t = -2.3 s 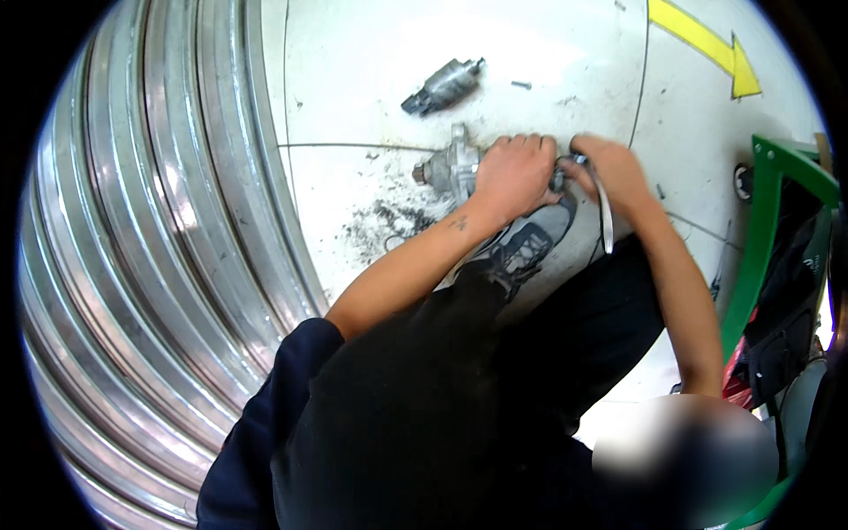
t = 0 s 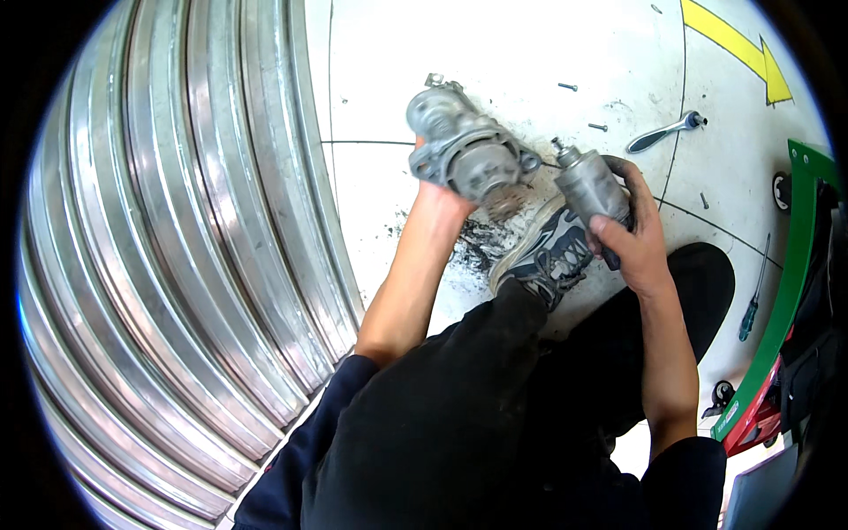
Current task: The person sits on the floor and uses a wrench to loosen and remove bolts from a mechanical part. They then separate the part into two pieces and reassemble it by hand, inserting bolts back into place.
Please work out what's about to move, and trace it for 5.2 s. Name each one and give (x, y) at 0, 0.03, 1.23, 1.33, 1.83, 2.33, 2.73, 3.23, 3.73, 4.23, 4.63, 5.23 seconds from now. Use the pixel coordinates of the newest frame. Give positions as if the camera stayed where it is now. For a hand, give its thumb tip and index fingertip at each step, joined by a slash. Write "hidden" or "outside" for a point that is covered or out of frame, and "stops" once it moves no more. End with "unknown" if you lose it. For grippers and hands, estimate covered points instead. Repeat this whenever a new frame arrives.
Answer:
starter motor body: (466, 146) (464, 150) (494, 162) (497, 164) (517, 232) (447, 207) (329, 308) (373, 241) (527, 222) (527, 229) (521, 229) (496, 214)
cylindrical starter solenoid: (592, 195) (590, 196) (635, 168) (640, 168) (613, 167) (611, 162) (657, 210) (657, 210) (635, 177) (603, 248) (594, 245) (587, 210)
left hand: (431, 116)/(453, 119) (436, 119)/(464, 120) (521, 181)/(501, 132) (531, 190)/(505, 134) (535, 260)/(507, 211) (426, 248)/(405, 167) (279, 449)/(164, 303) (296, 458)/(147, 251) (554, 266)/(499, 173) (547, 271)/(546, 266) (553, 289)/(557, 301) (531, 270)/(500, 161)
right hand: (591, 219)/(596, 165) (591, 220)/(596, 166) (638, 190)/(639, 142) (642, 196)/(647, 145) (612, 190)/(626, 159) (585, 165)/(589, 140) (461, 155)/(462, 221) (541, 109)/(531, 145) (621, 203)/(645, 200) (580, 280)/(619, 244) (606, 261)/(591, 244) (559, 248)/(606, 178)

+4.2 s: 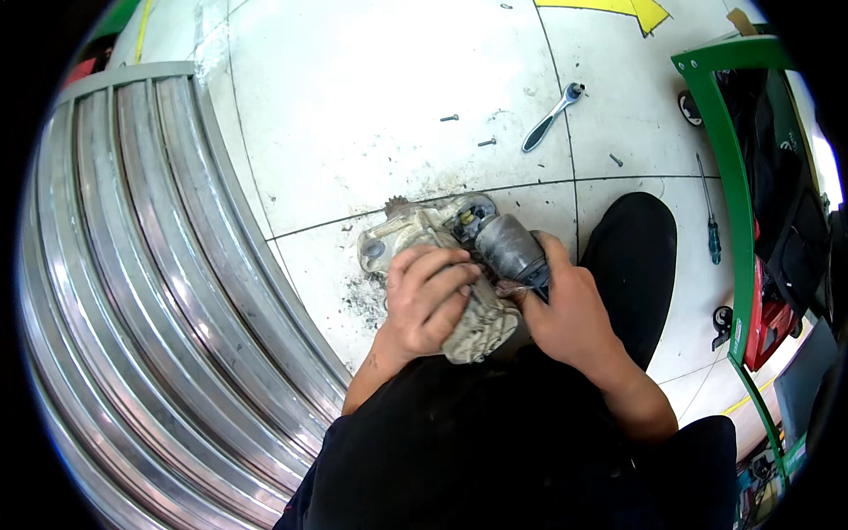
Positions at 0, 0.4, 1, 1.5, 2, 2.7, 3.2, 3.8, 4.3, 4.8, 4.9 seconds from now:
starter motor body: (435, 265) (433, 266) (405, 263) (416, 261) (427, 270) (442, 287) (451, 226) (423, 236) (449, 220) (445, 229) (442, 231)
cylindrical starter solenoid: (511, 252) (504, 253) (469, 230) (485, 237) (496, 247) (507, 254) (498, 211) (447, 216) (484, 199) (494, 210) (495, 218)
left hand: (469, 292)/(460, 290) (484, 305)/(485, 315) (451, 297)/(394, 217) (458, 292)/(405, 213) (471, 307)/(419, 227) (475, 345)/(441, 235) (471, 256)/(435, 188) (432, 191)/(434, 162) (479, 143)/(466, 119) (454, 214)/(451, 162) (451, 222)/(449, 178)
right hand: (506, 288)/(534, 240) (521, 261)/(511, 250) (465, 270)/(489, 191) (494, 270)/(496, 191) (504, 291)/(499, 202) (497, 287)/(494, 214) (492, 244)/(494, 180) (479, 204)/(470, 175) (498, 163)/(486, 129) (500, 231)/(490, 173) (503, 241)/(490, 181)

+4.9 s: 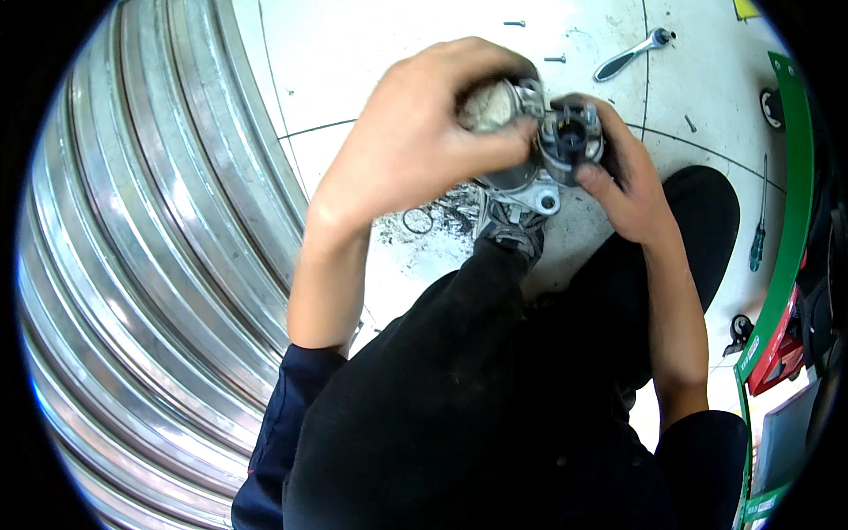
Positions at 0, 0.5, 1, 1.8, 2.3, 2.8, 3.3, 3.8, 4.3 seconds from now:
starter motor body: (504, 139) (516, 200) (486, 183) (489, 165) (477, 166) (466, 166) (483, 151) (488, 166) (513, 169)
cylindrical starter solenoid: (571, 140) (587, 197) (561, 234) (567, 218) (569, 241) (590, 210) (587, 206) (588, 209) (602, 231)
left hand: (520, 129)/(522, 78) (535, 213)/(538, 167) (511, 250)/(522, 213) (512, 250)/(522, 217) (518, 256)/(515, 227) (524, 222)/(524, 190) (521, 228)/(521, 198) (528, 235)/(529, 211) (538, 242)/(543, 223)
right hand: (575, 170)/(564, 98) (576, 227)/(569, 142) (551, 267)/(546, 179) (577, 258)/(544, 175) (564, 278)/(546, 188) (572, 245)/(561, 159) (573, 241)/(560, 156) (589, 243)/(561, 165) (575, 260)/(592, 174)

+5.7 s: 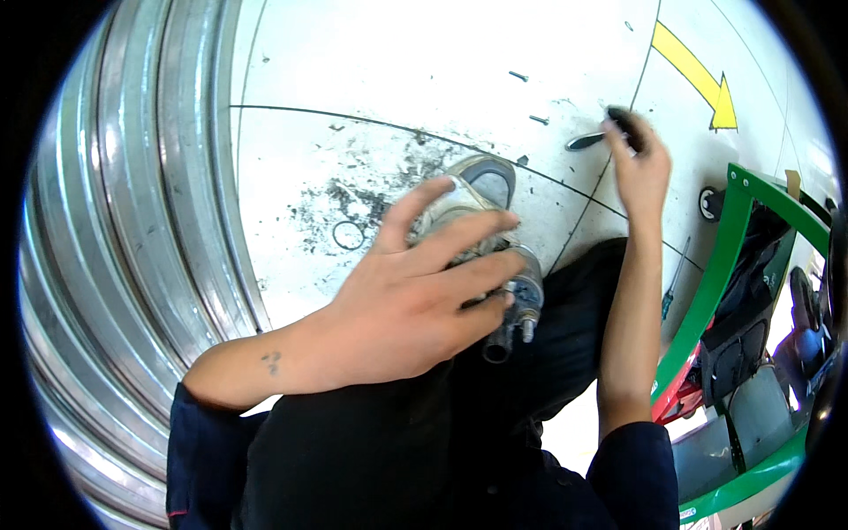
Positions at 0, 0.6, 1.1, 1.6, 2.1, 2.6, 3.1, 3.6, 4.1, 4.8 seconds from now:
starter motor body: (457, 225) (464, 232) (489, 241) (486, 244) (497, 243) (506, 236) (492, 232) (462, 213) (443, 273) (454, 245)
cylindrical starter solenoid: (519, 294) (515, 292) (558, 324) (554, 330) (546, 308) (530, 290) (516, 239) (480, 220) (482, 277) (489, 261)
left hand: (488, 311)/(495, 306) (470, 319)/(480, 316) (532, 342)/(523, 330) (529, 345)/(528, 327) (508, 345)/(521, 327) (477, 318)/(506, 300) (466, 246)/(506, 223) (417, 221)/(457, 187) (423, 286)/(458, 275) (436, 294)/(468, 261)
right hand: (611, 129)/(618, 118) (644, 200)/(651, 191) (550, 172)/(554, 154) (572, 159)/(586, 144) (582, 152)/(600, 136) (653, 254)/(664, 243) (506, 358)/(555, 356) (500, 394)/(519, 403) (511, 384)/(514, 382) (481, 417)/(479, 412)

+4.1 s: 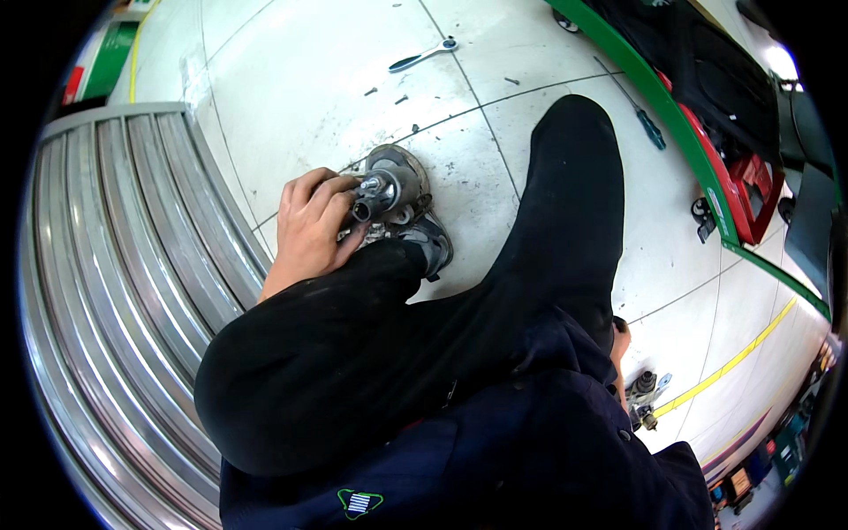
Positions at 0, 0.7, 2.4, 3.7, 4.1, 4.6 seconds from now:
starter motor body: (355, 201) (349, 183) (302, 201) (334, 170) (412, 151) (408, 157)
cylindrical starter solenoid: (384, 189) (379, 178) (321, 172) (361, 145) (448, 145) (471, 139)
left hand: (361, 222)/(355, 193) (365, 218)/(358, 183) (306, 221)/(297, 189) (339, 194)/(345, 159) (417, 191)/(430, 153) (457, 191)/(443, 132)
right hand: (613, 322)/(616, 319) (600, 371)/(597, 368) (439, 77)/(434, 49) (430, 121)/(431, 107) (461, 125)/(464, 124) (484, 158)/(475, 132)

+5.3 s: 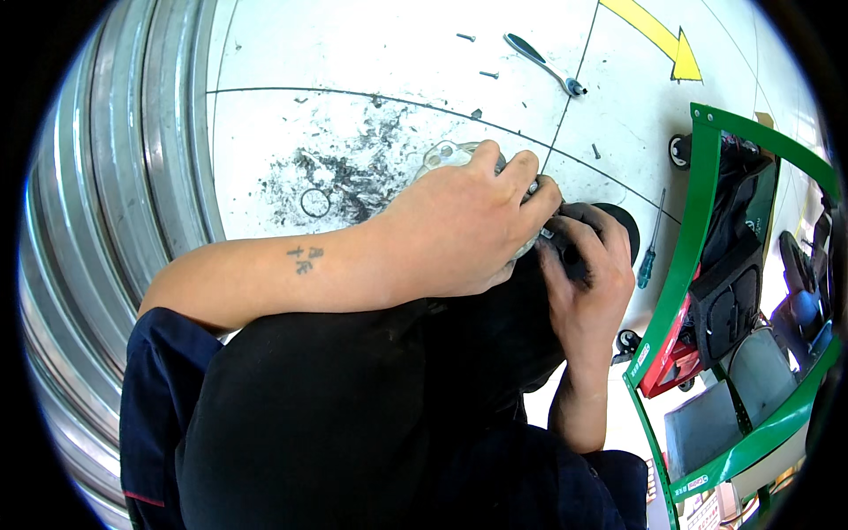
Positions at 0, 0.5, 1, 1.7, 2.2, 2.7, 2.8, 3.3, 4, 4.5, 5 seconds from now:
right hand: (545, 249)/(559, 218) (549, 254)/(558, 220) (549, 254)/(557, 222) (536, 238)/(562, 188) (529, 244)/(547, 207) (532, 245)/(561, 190) (530, 243)/(558, 188) (534, 245)/(560, 194) (533, 243)/(550, 211) (535, 245)/(557, 205) (533, 238)/(562, 193)

